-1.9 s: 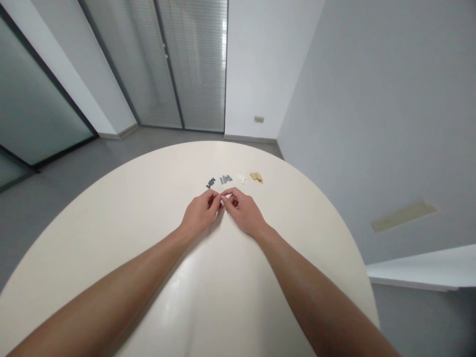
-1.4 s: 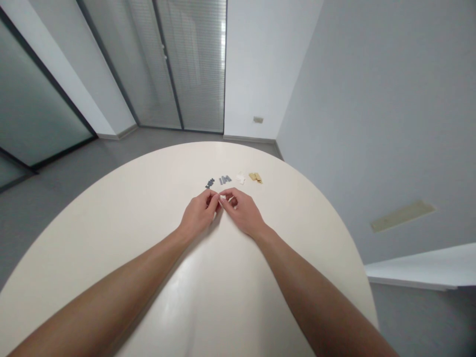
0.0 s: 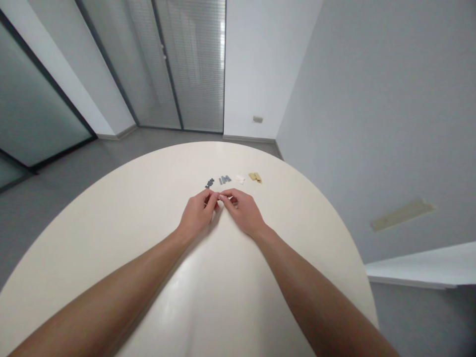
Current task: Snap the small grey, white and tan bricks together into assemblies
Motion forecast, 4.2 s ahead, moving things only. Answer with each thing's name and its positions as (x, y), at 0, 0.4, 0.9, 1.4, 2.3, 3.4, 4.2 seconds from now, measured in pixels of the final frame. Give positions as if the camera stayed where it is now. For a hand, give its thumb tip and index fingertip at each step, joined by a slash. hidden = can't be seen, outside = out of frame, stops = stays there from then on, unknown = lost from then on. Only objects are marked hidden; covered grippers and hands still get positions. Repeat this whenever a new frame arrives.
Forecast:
right hand: (222, 197)/(218, 197) (222, 197)/(220, 197) (226, 199)/(224, 198) (229, 201)/(228, 201) (232, 200)/(234, 194) (233, 200)/(238, 193) (232, 200)/(240, 185)

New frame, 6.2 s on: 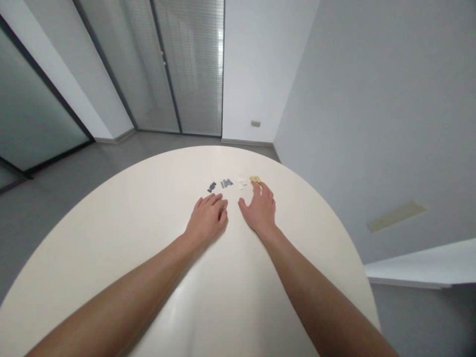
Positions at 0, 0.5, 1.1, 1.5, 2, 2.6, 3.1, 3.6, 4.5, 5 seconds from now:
tan bricks: (255, 179) (256, 180) (244, 185) (234, 189) (219, 194) (213, 191) (203, 198) (194, 205) hidden hidden
left hand: (224, 210)/(228, 204) (215, 200)/(213, 187) (209, 193)/(205, 181) (206, 191)/(203, 181) (228, 202)/(212, 182) (222, 205)/(217, 187) (219, 195)/(220, 187) (190, 208)/(195, 198) (195, 203)/(198, 192) unknown
right hand: (243, 199)/(253, 182) (248, 182)/(259, 172) (219, 181)/(223, 175) (208, 189)/(207, 182) (232, 202)/(228, 197) (228, 201)/(221, 196) (228, 203)/(223, 197) (230, 203)/(224, 201) stops

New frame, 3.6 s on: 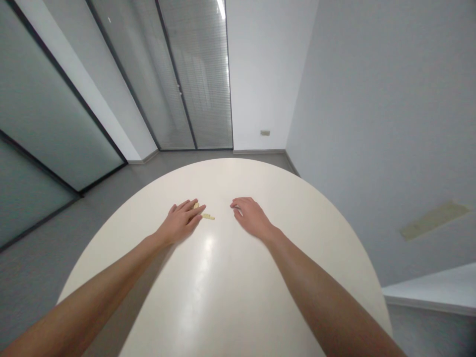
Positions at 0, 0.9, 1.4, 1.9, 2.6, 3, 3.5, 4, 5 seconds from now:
tan bricks: (204, 213) hidden hidden (190, 203) (191, 204) (183, 213) stops

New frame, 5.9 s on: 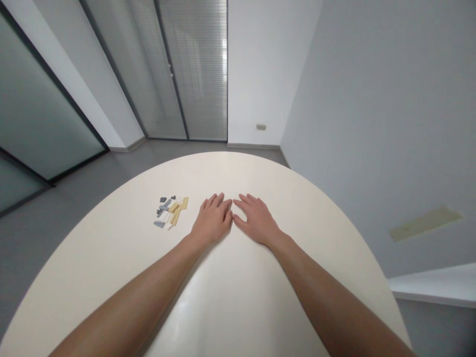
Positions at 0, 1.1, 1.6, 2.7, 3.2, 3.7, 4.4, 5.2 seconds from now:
flat tan brick: (184, 203) hidden hidden (228, 207) (229, 207) (228, 208) hidden hidden
left hand: (228, 211)/(231, 201) (221, 207)/(215, 197) (221, 206)/(214, 197) (226, 210)/(232, 201) (227, 210)/(233, 202) (226, 209)/(233, 202) (227, 210)/(233, 204) (227, 210)/(233, 206)

